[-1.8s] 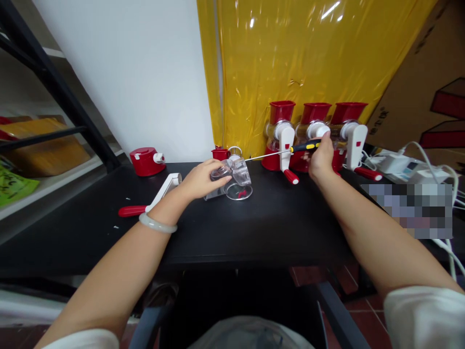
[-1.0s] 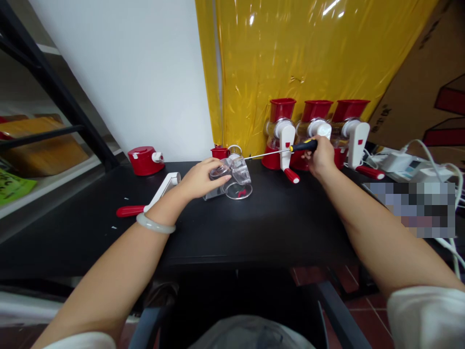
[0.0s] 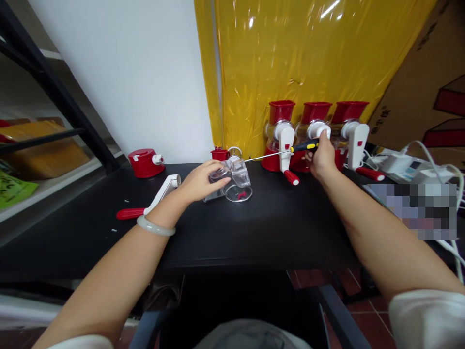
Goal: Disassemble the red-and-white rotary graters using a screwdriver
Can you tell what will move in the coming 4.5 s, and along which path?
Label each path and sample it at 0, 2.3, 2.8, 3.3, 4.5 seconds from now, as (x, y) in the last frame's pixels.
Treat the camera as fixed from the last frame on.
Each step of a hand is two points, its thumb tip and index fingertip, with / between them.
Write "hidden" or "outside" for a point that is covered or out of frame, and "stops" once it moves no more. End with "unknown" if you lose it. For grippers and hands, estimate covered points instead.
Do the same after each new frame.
right hand: (321, 127)/(316, 139) (318, 134)/(316, 140) (313, 134)/(314, 141) (314, 133)/(314, 141) (316, 131)/(314, 141)

